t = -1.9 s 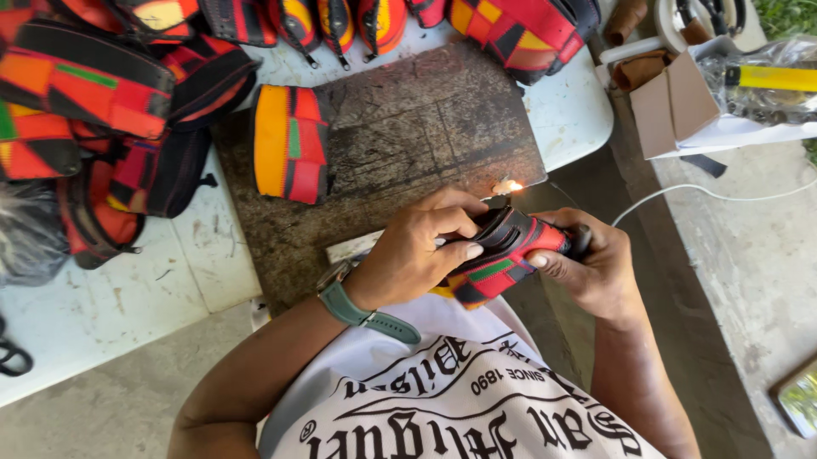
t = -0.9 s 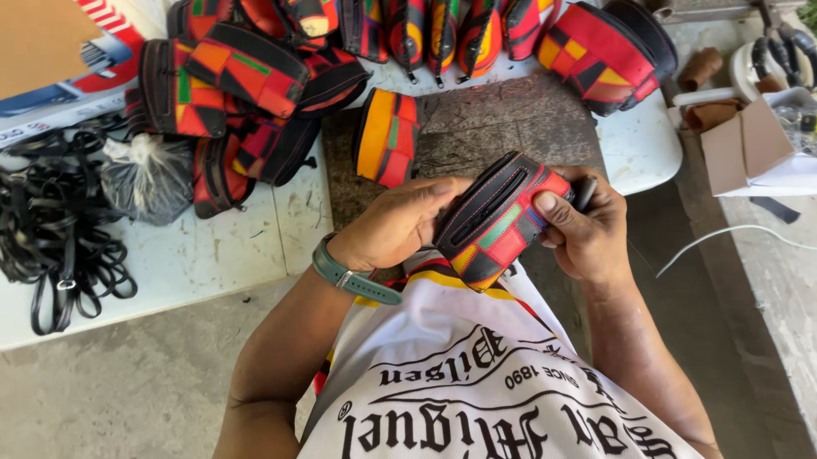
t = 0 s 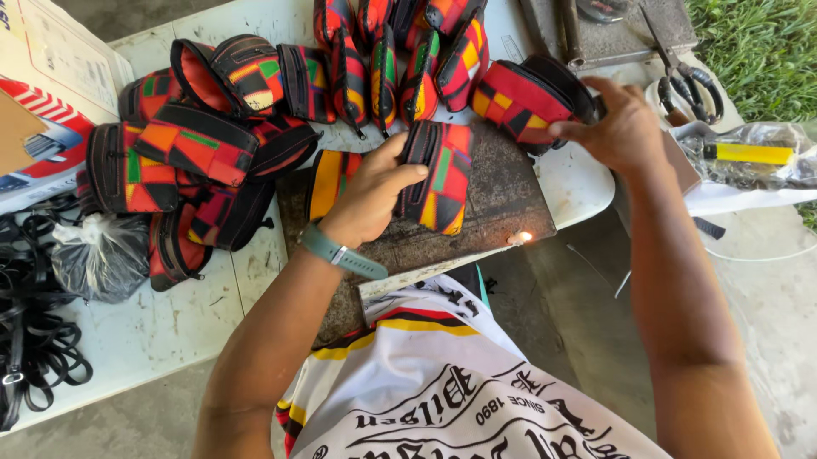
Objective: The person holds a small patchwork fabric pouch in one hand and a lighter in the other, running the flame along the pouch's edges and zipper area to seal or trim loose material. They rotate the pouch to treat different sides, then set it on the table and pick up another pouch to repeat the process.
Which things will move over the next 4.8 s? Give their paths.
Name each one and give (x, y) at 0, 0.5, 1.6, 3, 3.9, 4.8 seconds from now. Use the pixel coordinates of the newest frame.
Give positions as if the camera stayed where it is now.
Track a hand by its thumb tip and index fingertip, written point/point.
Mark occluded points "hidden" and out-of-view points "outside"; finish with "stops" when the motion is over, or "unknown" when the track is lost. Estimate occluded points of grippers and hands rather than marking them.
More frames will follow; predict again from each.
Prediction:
patchwork zip pouch with green stripe: (435, 176) (510, 129) (508, 62) (464, 72) stops
patchwork zip pouch with blue and cream patches: (250, 75) (250, 75) (250, 75) (262, 106) (416, 277) (428, 310)
patchwork pouch with crimson band: (523, 102) (541, 94) hidden (499, 117) stops
slim dark lighter: (596, 110) (564, 114) (572, 123) (443, 205) (472, 228) (495, 276)
left hand: (425, 171)/(438, 140) (503, 110)/(497, 80) (566, 87)/(565, 58) (214, 110)/(203, 100) (392, 227)/(401, 242) (408, 303)/(408, 240)
right hand: (552, 130)/(591, 78) (540, 121)/(557, 110) (545, 146)/(571, 116) (403, 208)/(411, 176) (434, 248)/(441, 207) (455, 297)/(464, 250)

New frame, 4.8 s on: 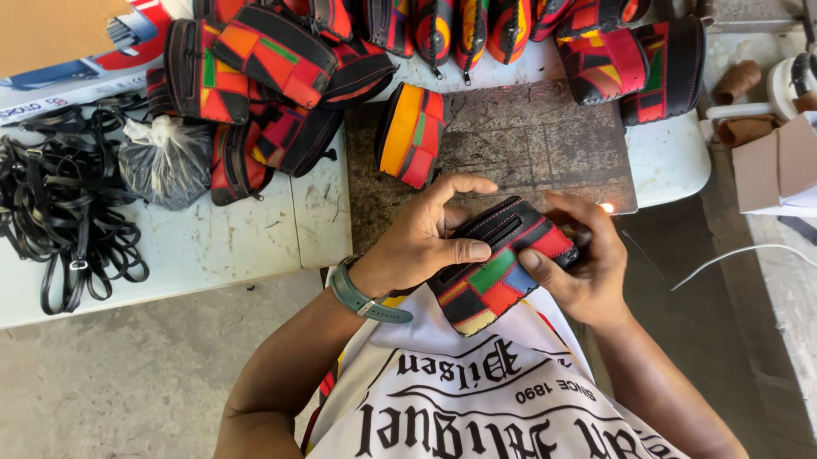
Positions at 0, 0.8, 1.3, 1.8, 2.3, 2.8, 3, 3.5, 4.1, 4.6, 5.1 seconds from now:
patchwork zip pouch with blue and cream patches: (498, 265) (520, 268) (522, 277) (566, 278) (590, 278) (577, 302) (573, 308) (568, 295) (579, 281) (591, 274) (593, 272)
slim dark lighter: (578, 242) (588, 262) (593, 260) (624, 260) (648, 249) (652, 269) (641, 278) (629, 276) (626, 256) (626, 241) (627, 239)
left hand: (487, 254)/(492, 190) (534, 245)/(545, 204) (537, 249)/(541, 217) (575, 246)/(567, 229) (596, 242)/(581, 226) (590, 254)/(578, 224) (592, 253)/(587, 221) (581, 251)/(588, 236) (586, 237)/(579, 233) (585, 228)/(576, 223) (583, 229)/(575, 223)
right hand: (529, 257)/(548, 210) (549, 265)/(550, 242) (563, 268)/(552, 244) (611, 260)/(580, 259) (632, 251)/(608, 251) (634, 264)/(611, 251) (621, 274)/(598, 267) (606, 269)/(582, 270) (609, 258)/(585, 255) (617, 245)/(594, 247) (616, 245)/(595, 246)

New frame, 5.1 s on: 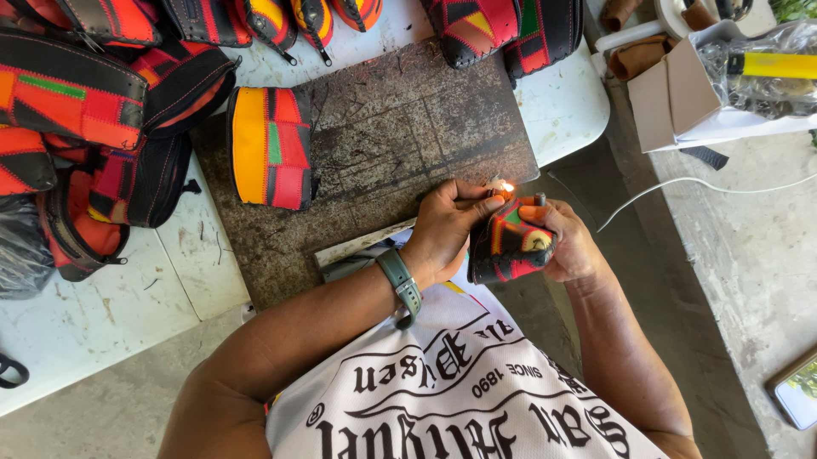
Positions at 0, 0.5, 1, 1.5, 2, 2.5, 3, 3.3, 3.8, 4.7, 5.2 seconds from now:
patchwork zip pouch with blue and cream patches: (513, 242) (519, 236) (466, 311) (416, 319) (397, 332) outside outside stops
patchwork zip pouch with yellow corner patch: hidden hidden hidden hidden outside outside outside outside (282, 141) (253, 137) (342, 276)
slim dark lighter: (540, 200) (538, 194) (540, 254) (500, 282) (498, 269) (577, 82) outside outside (363, 103) (378, 139) (389, 146)
left hand: (493, 202)/(485, 195) (498, 196)/(491, 189) (472, 255)/(469, 227) (436, 242)/(426, 220) (416, 283)/(411, 215) (328, 213)/(312, 195) outside outside (267, 197)/(221, 143) (232, 154)/(199, 61) (337, 239)/(335, 219)
right hand: (530, 209)/(511, 213) (533, 202)/(513, 207) (503, 263)/(497, 238) (454, 273)/(461, 234) (452, 295)/(445, 226) outside outside outside (315, 139)/(317, 48) (362, 138)/(351, 151) (360, 165)/(362, 125)

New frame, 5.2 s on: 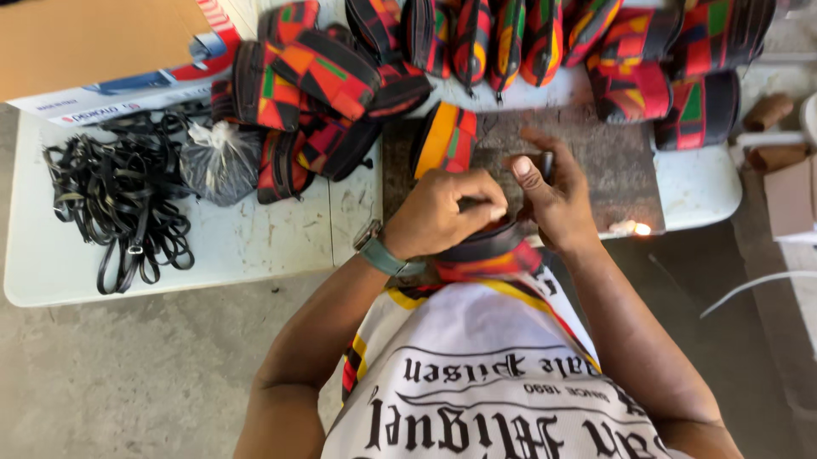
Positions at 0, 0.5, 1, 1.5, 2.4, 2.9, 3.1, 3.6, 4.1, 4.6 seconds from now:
patchwork zip pouch with yellow corner patch: (485, 249) (516, 214) (532, 184) (526, 192) (514, 272) (512, 273) (509, 274) (508, 271) (507, 274) (539, 294)
slim dark lighter: (545, 166) hidden hidden hidden (579, 253) (571, 252) (567, 254) (568, 252) (565, 252) (608, 263)
left hand: (496, 215)/(495, 202) (499, 259)/(503, 240) (498, 228)/(507, 210) (504, 168)/(509, 164) (517, 230)/(514, 210) (502, 229)/(494, 228) (506, 229)/(493, 231) (497, 226)/(486, 228) (490, 226)/(480, 224) (536, 268)/(544, 233)
right hand: (518, 173)/(526, 146) (560, 190)/(510, 186) (541, 193)/(541, 152) (518, 209)/(533, 160) (526, 262)/(536, 238) (518, 264)/(533, 243) (516, 264)/(529, 235) (516, 264)/(526, 234) (515, 267)/(526, 240) (565, 266)/(564, 242)

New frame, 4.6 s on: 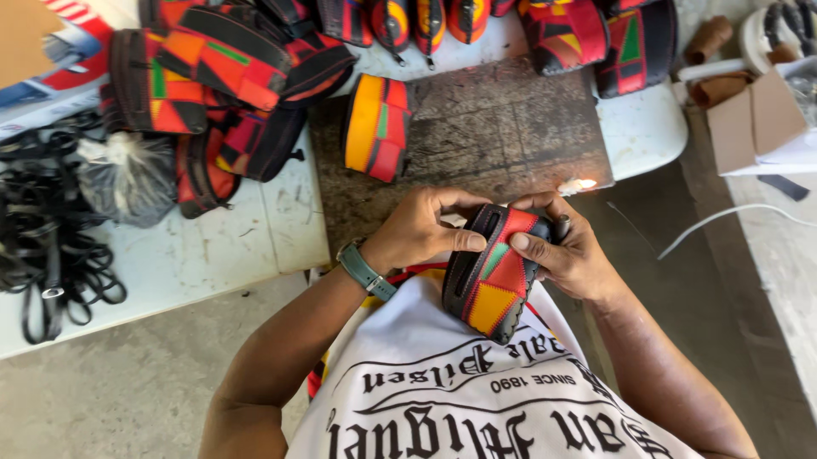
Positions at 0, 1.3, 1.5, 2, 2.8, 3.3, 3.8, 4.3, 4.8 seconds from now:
patchwork zip pouch with yellow corner patch: (494, 270) (569, 257) (571, 254) (570, 254) (507, 211) (489, 196) (480, 200) (476, 202) (584, 36)
slim dark lighter: (560, 227) (636, 219) (637, 217) (639, 218) (570, 217) (543, 193) (529, 202) (526, 194) (672, 23)
left hand: (484, 247)/(491, 207) (566, 216)/(567, 215) (568, 214)/(569, 213) (569, 216)/(569, 214) (491, 183)/(484, 199) (472, 176)/(472, 172) (460, 171)/(465, 180) (450, 197)/(458, 195) (412, 153)/(420, 150)
right hand: (517, 237)/(515, 211) (597, 214)/(590, 217) (598, 212)/(590, 215) (598, 214)/(590, 215) (512, 221)/(533, 180) (493, 203)/(512, 156) (482, 208)/(497, 165) (476, 212)/(492, 166) (604, 29)/outside

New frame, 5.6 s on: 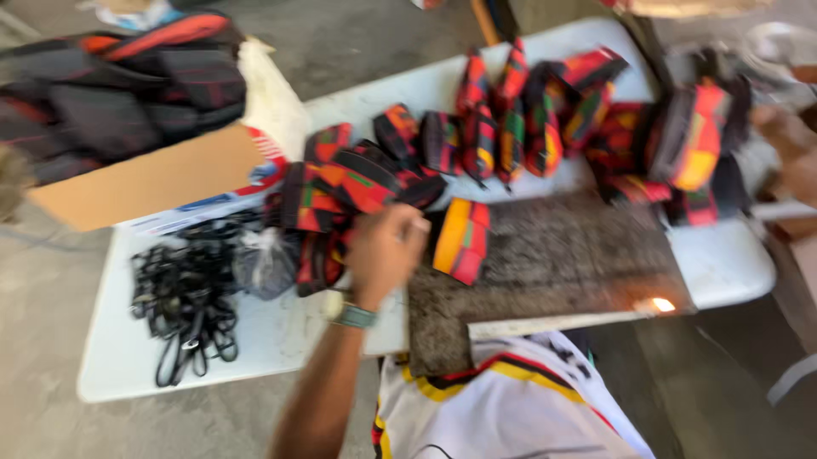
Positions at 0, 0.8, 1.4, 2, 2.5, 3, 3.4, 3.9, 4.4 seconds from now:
patchwork zip pouch with red and orange patches: (357, 179) (353, 183) (450, 218) (505, 254) (512, 261) (520, 268) (513, 256) (490, 230) (512, 237)
slim dark lighter: hidden (575, 302) (557, 263) (594, 262) (597, 250) (594, 250) (625, 263) (562, 286) (643, 254)
left hand: (424, 223)/(415, 218) (374, 223)/(386, 171) (455, 270)/(430, 180) (473, 275)/(471, 236) (442, 248)/(473, 246) (476, 288)/(486, 264) (510, 294)/(499, 280) (513, 297)/(503, 284) (491, 292)/(485, 288)
right hand: (738, 120)/(781, 83) (547, 312)/(546, 292) (530, 275)/(529, 227) (537, 271)/(568, 214) (563, 245)/(557, 218) (564, 244)/(560, 228) (569, 260)/(581, 237) (520, 279)/(528, 270) (608, 247)/(605, 252)

